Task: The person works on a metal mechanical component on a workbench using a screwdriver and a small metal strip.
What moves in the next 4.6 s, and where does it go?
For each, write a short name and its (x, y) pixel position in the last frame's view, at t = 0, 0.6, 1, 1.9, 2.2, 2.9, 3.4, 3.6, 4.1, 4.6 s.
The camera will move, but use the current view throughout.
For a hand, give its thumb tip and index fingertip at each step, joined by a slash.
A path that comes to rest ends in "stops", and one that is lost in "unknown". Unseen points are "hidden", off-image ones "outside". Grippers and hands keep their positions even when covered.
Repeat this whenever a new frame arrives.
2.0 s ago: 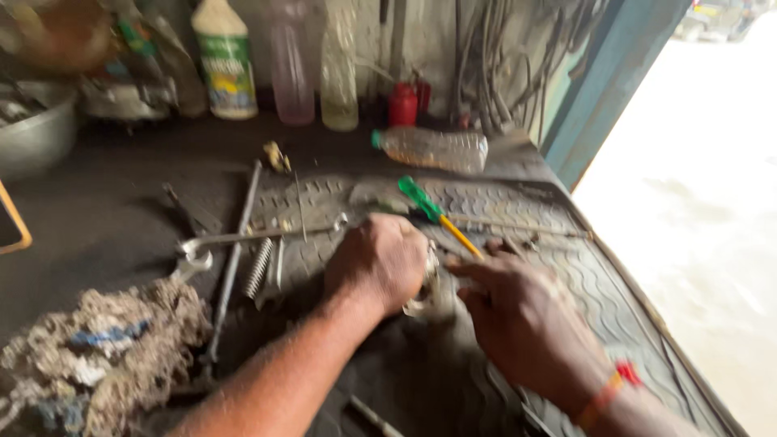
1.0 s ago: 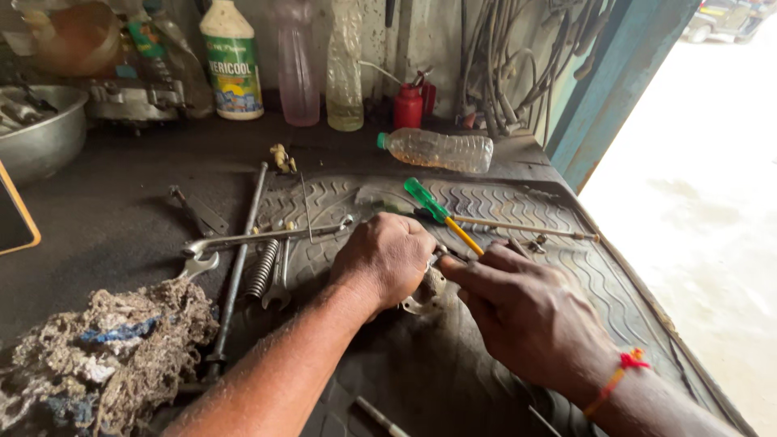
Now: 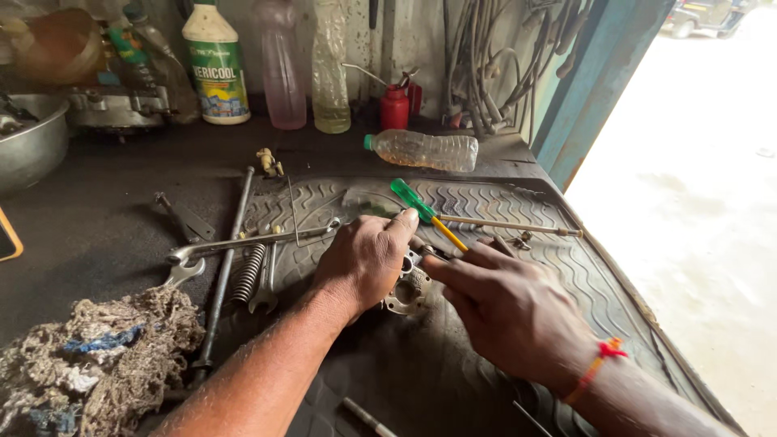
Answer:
small flat metal strip: (429, 250) (436, 255) (446, 257) (440, 254) (442, 258) (437, 253) (434, 251) (430, 250) (429, 250) (440, 288)
left hand: (408, 211)/(398, 252) (415, 210)/(398, 253) (414, 232)/(404, 264) (404, 239)/(414, 245) (404, 239)/(412, 254) (406, 239)/(412, 243) (408, 238)/(414, 240) (406, 239)/(412, 242) stops
right hand: (449, 290)/(428, 266) (453, 294)/(429, 267) (451, 292)/(431, 264) (456, 293)/(438, 265) (454, 292)/(434, 266) (456, 290)/(437, 265) (450, 282)/(433, 252) (456, 291)/(441, 261) (455, 293)/(441, 260) (467, 300)/(451, 278)

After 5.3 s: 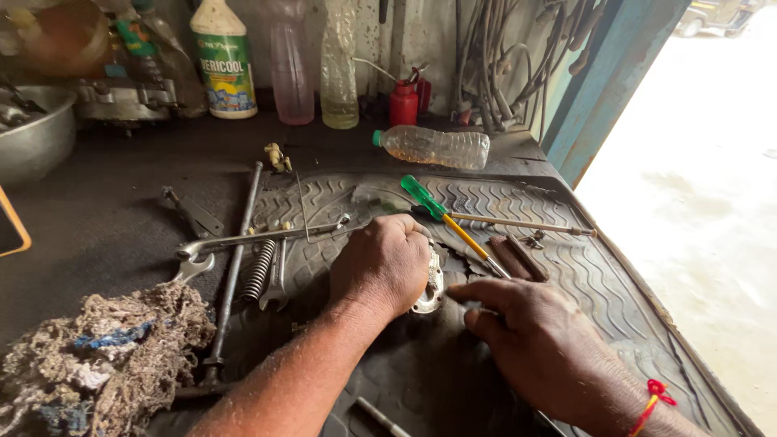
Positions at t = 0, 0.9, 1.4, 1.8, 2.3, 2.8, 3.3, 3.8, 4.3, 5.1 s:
round metal pump housing: (430, 285) (424, 284) (426, 284) (425, 281) (427, 279) (426, 280) (412, 284) (402, 287) stops
small flat metal strip: (456, 299) (447, 279) (459, 282) (446, 281) (446, 279) (447, 277) (438, 268) stops
dirty cotton waste rag: (106, 362) (106, 362) (106, 362) (106, 362) (106, 362) (106, 362) (106, 362) (106, 362) (127, 344) (106, 354)
left hand: (410, 235)/(420, 241) (408, 233)/(419, 239) (408, 234)/(419, 241) (408, 231)/(419, 236) (409, 230)/(419, 239) (408, 233)/(417, 237) (402, 228)/(403, 235) (162, 367)/(142, 304) (145, 336)/(114, 354) (139, 372)/(84, 347)
right hand: (476, 311)/(457, 290) (471, 305)/(455, 281) (471, 304)/(452, 276) (469, 306)/(450, 279) (465, 306)/(455, 279) (463, 294)/(446, 269) (455, 291)/(440, 257) (447, 294)/(435, 254) stops

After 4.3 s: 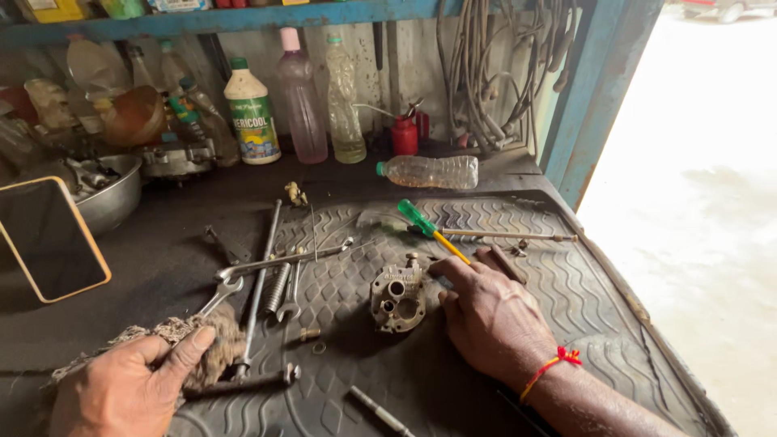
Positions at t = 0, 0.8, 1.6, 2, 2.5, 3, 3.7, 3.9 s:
round metal pump housing: (398, 297) (398, 297) (398, 297) (398, 297) (405, 290) (413, 299) (420, 295) (414, 293)
small flat metal strip: (437, 279) (438, 279) (437, 280) (432, 280) (471, 271) (471, 281) (477, 278) (470, 282)
left hand: (198, 351)/(174, 367) (193, 380)/(152, 360) (195, 380)/(133, 333) (338, 391)/(292, 286) (419, 330)/(407, 251) (429, 342)/(417, 263) (442, 327)/(416, 254) (430, 323)/(422, 265)
right hand: (450, 301)/(437, 269) (447, 300)/(434, 267) (447, 300)/(433, 266) (437, 302)/(426, 267) (478, 291)/(477, 265) (493, 295)/(483, 283) (486, 273)/(474, 255) (487, 293)/(475, 279)

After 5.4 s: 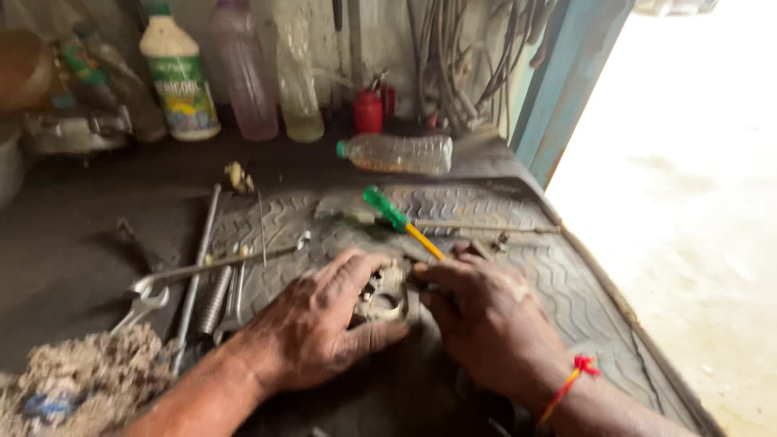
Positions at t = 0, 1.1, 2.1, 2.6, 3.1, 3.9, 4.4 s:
round metal pump housing: (384, 295) (391, 314) stops
small flat metal strip: (416, 282) (430, 303) (430, 329) (426, 326) (424, 324) (420, 321) (420, 319)
left hand: (403, 325)/(387, 256) (416, 372)/(396, 269) (412, 368)/(397, 282) (413, 368)/(395, 278) (413, 366)/(395, 281) (409, 364)/(393, 277) (412, 360)/(397, 275)
right hand: (430, 303)/(422, 286) (447, 312)/(442, 300) (438, 350)/(422, 319) (439, 344)/(435, 331) (433, 339)/(428, 325) (430, 334)/(428, 328) (430, 333)/(430, 324)

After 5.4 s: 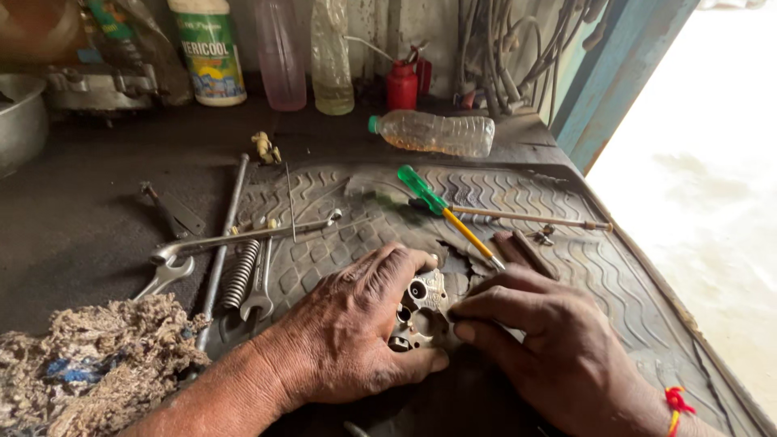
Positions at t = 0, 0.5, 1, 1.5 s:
small flat metal strip: (452, 320) (467, 306) (455, 309) (433, 306)
right hand: (467, 330)/(459, 318) (471, 315)/(467, 307) (473, 313)/(461, 305) (456, 322)/(437, 302)

